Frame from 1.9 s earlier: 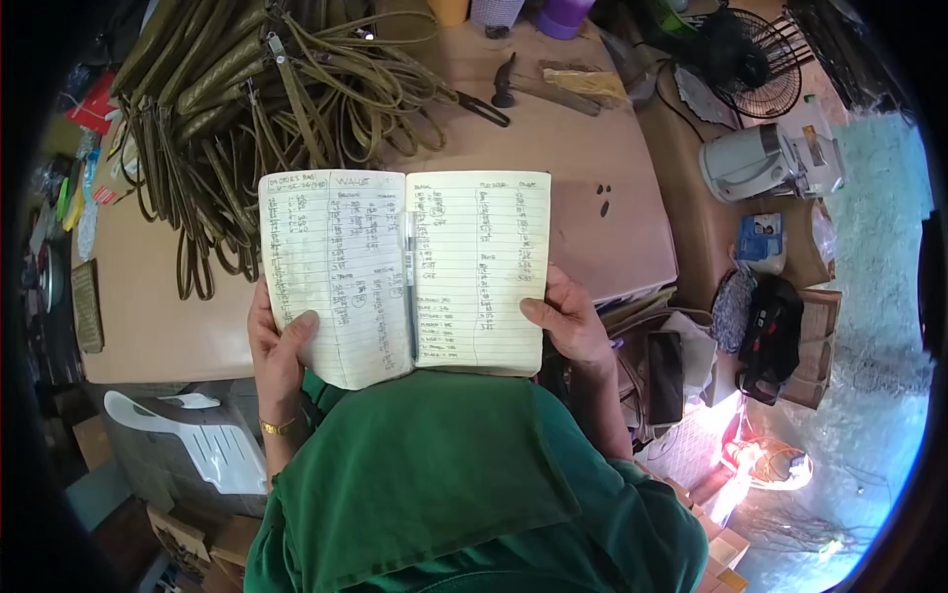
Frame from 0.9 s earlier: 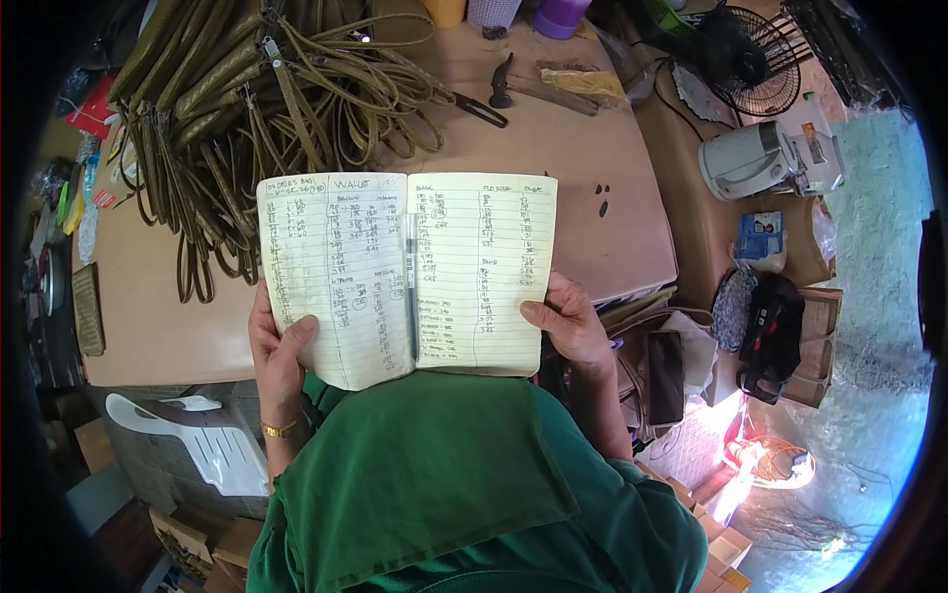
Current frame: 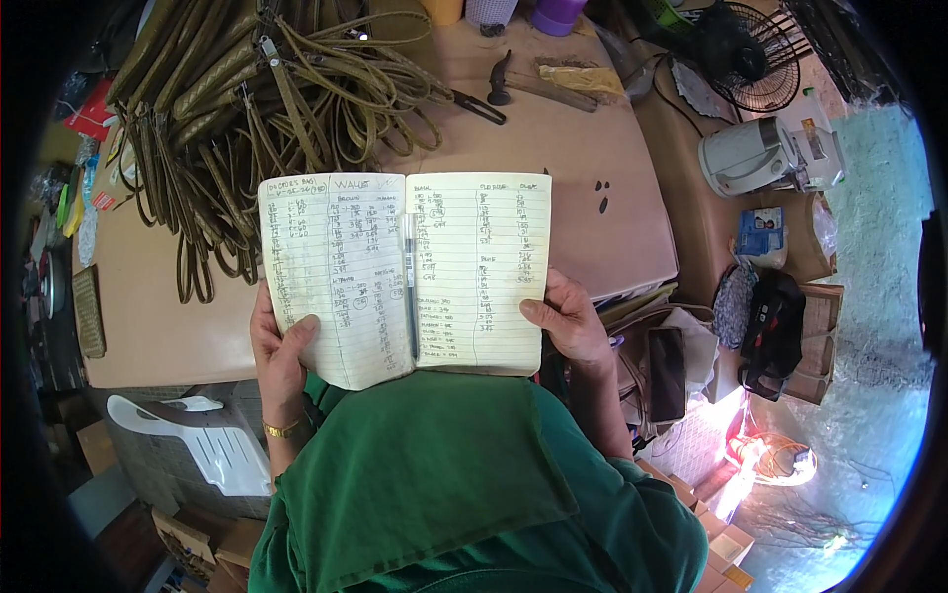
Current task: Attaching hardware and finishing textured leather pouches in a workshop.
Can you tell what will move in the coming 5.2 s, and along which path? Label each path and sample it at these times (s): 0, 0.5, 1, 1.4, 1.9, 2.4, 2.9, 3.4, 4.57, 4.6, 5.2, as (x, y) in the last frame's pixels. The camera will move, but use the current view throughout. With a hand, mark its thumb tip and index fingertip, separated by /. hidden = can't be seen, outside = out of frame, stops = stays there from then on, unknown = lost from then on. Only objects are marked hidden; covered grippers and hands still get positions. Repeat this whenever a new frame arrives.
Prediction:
black taped notebook: (406, 277) (405, 277) (407, 279) (408, 279) (409, 274) (478, 236) (590, 149) (571, 100) (461, 60) stops
black thread snips: (478, 107) (478, 107) (478, 107) (478, 107) (478, 107) (478, 107) (478, 107) (478, 107) (478, 107) (497, 128) hidden
olive textured leather pouch: hidden hidden hidden hidden hidden (400, 24) (400, 24) (369, 10) (403, 28) stops
right hand: (522, 305)/(505, 274) (522, 305)/(505, 274) (522, 307)/(506, 274) (522, 309)/(506, 276) (520, 301)/(506, 269) (503, 295)/(496, 270) (611, 204)/(617, 176) (590, 146)/(585, 126) (504, 140)/(502, 120) (514, 145)/(510, 125) (547, 110)/(566, 89)

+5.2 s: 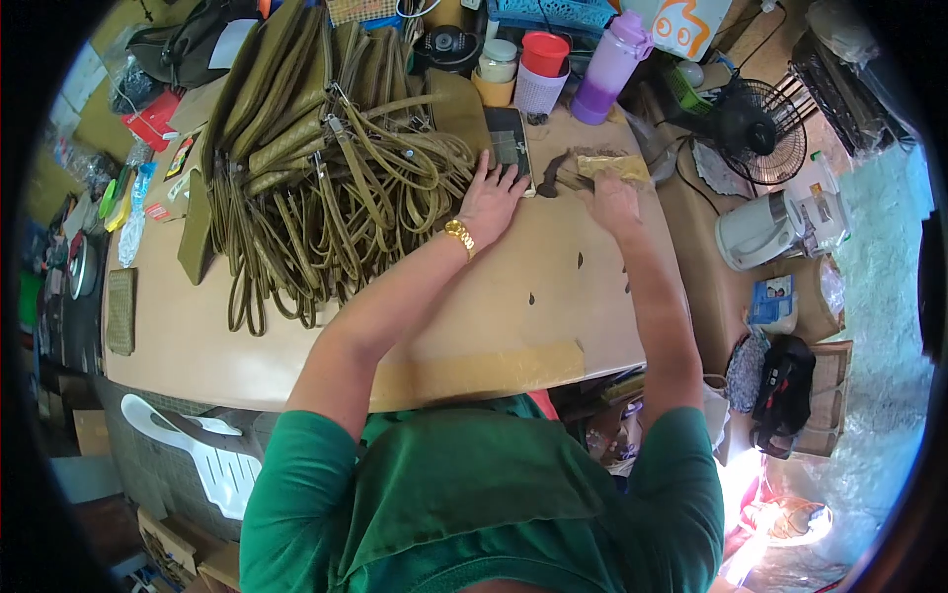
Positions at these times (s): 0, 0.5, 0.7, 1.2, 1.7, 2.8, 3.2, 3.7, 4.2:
wooden-handled hammer: (578, 181) (540, 170) (548, 208) (530, 238) stops
black thread snips: hidden hidden hidden (523, 276) (537, 272) (524, 398) (450, 437) (467, 425) (443, 410)
olive textured leather pouch: (194, 234) (194, 234) (194, 234) (194, 234) (146, 229) (438, 339) (424, 308) (390, 356) (401, 350)
left hand: (507, 199)/(524, 176) (514, 288)/(531, 249) (466, 315)/(478, 285) (216, 271)/(200, 249) (160, 265)/(158, 260) (416, 343)/(416, 304) (416, 333)/(387, 282) (366, 393)/(374, 377) (390, 414)/(410, 400)
right hand: (581, 195)/(597, 176) (529, 170)/(554, 172) (540, 199)/(568, 204) (553, 254)/(561, 251) (562, 251)/(565, 248) (487, 325)/(498, 294) (478, 381)/(471, 365) (508, 341)/(503, 323) (474, 386)/(459, 376)

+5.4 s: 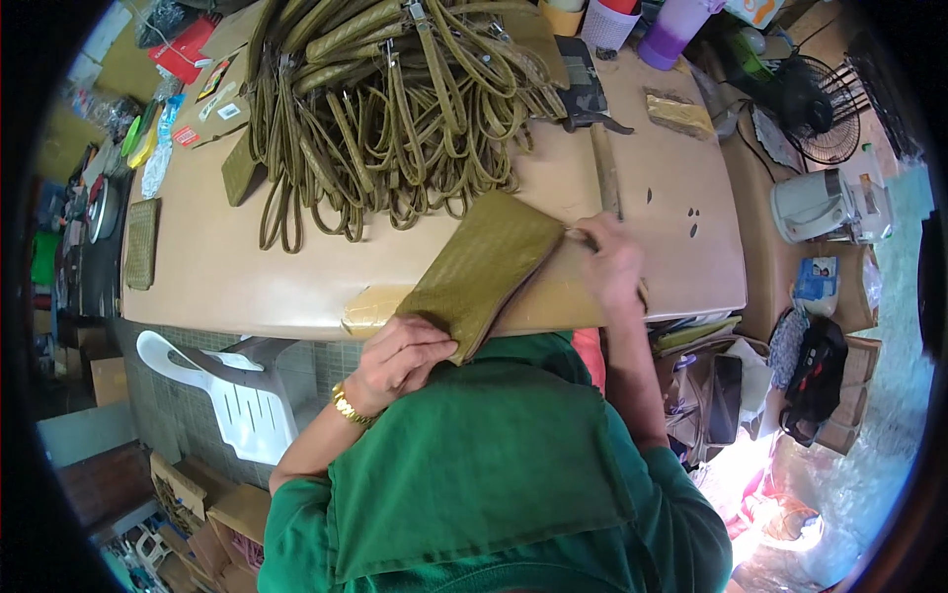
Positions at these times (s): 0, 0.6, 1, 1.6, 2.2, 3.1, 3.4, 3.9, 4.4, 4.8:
black thread snips: (590, 242) (597, 302) (581, 268) (557, 262) (618, 227) (538, 208) (512, 219) (523, 218) (573, 236) (591, 239)
olive textured leather pouch: (477, 273) (444, 287) (445, 276) (443, 279) (554, 241) (507, 254) (499, 263) (504, 264) (517, 266) (523, 272)
left hand: (444, 348)/(452, 341) (532, 275)/(537, 251) (524, 259)/(522, 255) (526, 269)/(523, 255) (365, 160)/(368, 140) (465, 198)/(467, 195) (474, 211)/(472, 208) (484, 227)/(479, 227) (497, 238)/(465, 187) (504, 248)/(489, 200)
right hand: (580, 254)/(571, 239) (581, 305)/(589, 291) (565, 282)/(584, 249) (550, 270)/(559, 255) (582, 224)/(582, 202) (530, 222)/(545, 183) (520, 237)/(521, 202) (526, 235)/(538, 200) (510, 253)/(532, 187) (543, 219)/(546, 203)

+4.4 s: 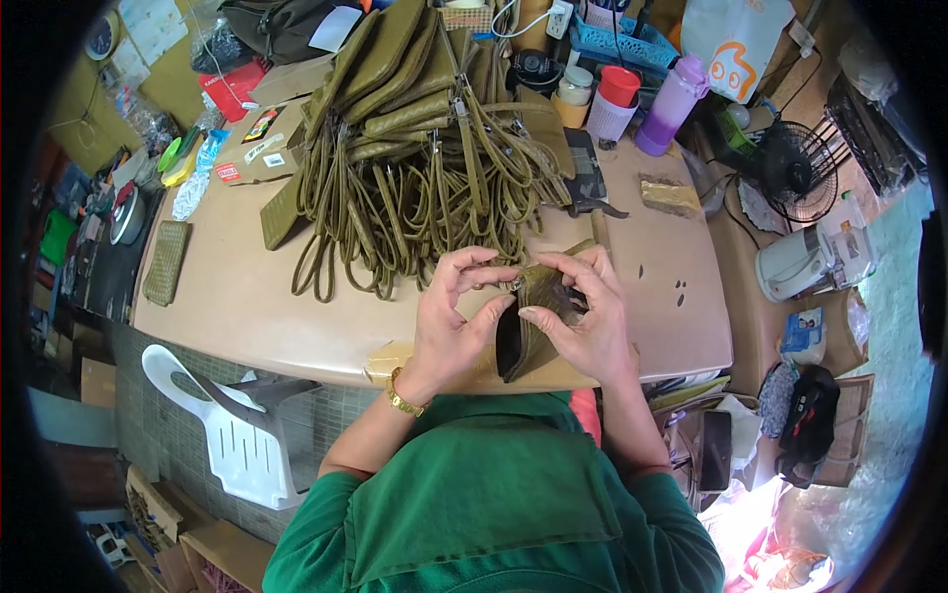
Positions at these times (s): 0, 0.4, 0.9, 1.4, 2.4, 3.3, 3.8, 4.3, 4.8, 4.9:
black thread snips: (575, 299) (589, 302) (575, 305) (559, 283) (563, 293) (571, 281) (561, 282) (560, 308) (548, 321) (546, 323)
olive textured leather pouch: (529, 323) (533, 328) (551, 332) (536, 355) (521, 358) (525, 360) (522, 359) (511, 357) (511, 363) (510, 367)
left hand: (513, 301)/(491, 257) (518, 309)/(510, 269) (496, 274)/(508, 244) (468, 326)/(516, 306) (497, 299)/(509, 279) (520, 323)/(526, 297) (507, 308)/(499, 302) (490, 308)/(492, 277) (492, 317)/(495, 262) (494, 321)/(497, 265)
right hand: (523, 313)/(543, 260) (551, 286)/(554, 272) (558, 295)/(552, 255) (540, 280)/(539, 261) (529, 299)/(521, 295) (542, 276)/(535, 284) (533, 277)/(528, 284) (526, 304)/(531, 289) (532, 328)/(518, 309) (534, 326)/(523, 308)

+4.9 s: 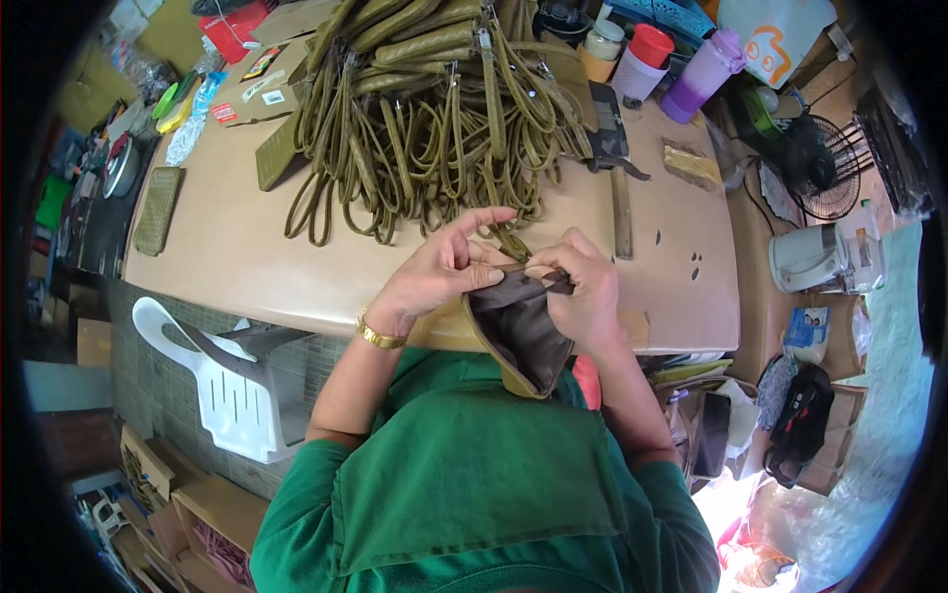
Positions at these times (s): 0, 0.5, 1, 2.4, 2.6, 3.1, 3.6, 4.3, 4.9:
black thread snips: (560, 282) (579, 268) (553, 267) (573, 268) (538, 283) (569, 265) (579, 266) (592, 267) (602, 324)
olive textured leather pouch: (518, 326) (524, 323) (515, 323) (520, 318) (518, 321) (526, 315) (521, 320) (528, 320) (510, 295)
left hand: (506, 274)/(512, 213) (525, 279)/(532, 262) (513, 258)/(511, 257) (494, 270)/(495, 232) (496, 260)/(505, 233) (504, 258)/(512, 234) (517, 272)/(525, 255) (513, 266)/(529, 254) (506, 253)/(484, 199)
right hand: (546, 283)/(537, 263) (543, 254)/(549, 256) (549, 276)/(559, 257) (557, 267)/(560, 244) (543, 287)/(528, 266) (552, 262)/(556, 252) (548, 296)/(540, 270) (560, 266)/(563, 252) (546, 318)/(548, 278)

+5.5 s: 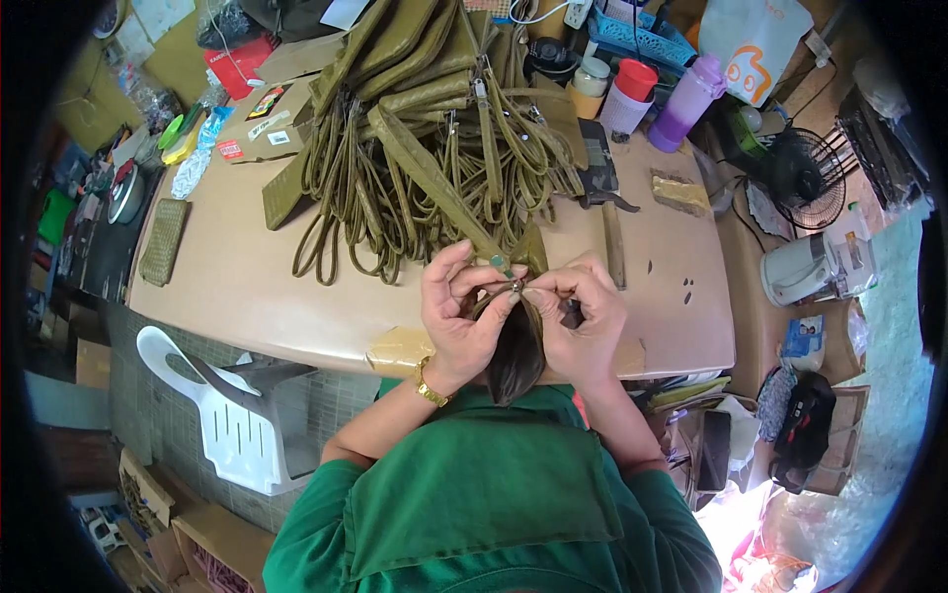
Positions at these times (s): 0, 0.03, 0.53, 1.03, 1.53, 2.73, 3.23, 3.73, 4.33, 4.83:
black thread snips: (570, 313) (571, 311) (590, 281) (580, 293) (561, 304) (591, 285) (588, 279) (611, 262) (575, 297) (557, 301)
olive textured leather pouch: (515, 332) (516, 331) (506, 331) (509, 322) (505, 335) (510, 302) (500, 324) (522, 314) (500, 331) (490, 349)
left hand: (512, 297)/(465, 247) (514, 296)/(467, 246) (487, 279)/(460, 231) (498, 294)/(489, 268) (497, 292)/(479, 268) (535, 320)/(532, 269) (515, 289)/(512, 284) (494, 344)/(505, 316) (512, 298)/(503, 253) (517, 276)/(514, 273)
right hand: (528, 292)/(539, 285) (533, 289)/(541, 283) (542, 300)/(548, 284) (545, 303)/(546, 294) (515, 296)/(528, 271) (534, 301)/(545, 253) (547, 290)/(532, 276) (601, 244)/(578, 240) (527, 303)/(532, 283) (523, 309)/(527, 294)

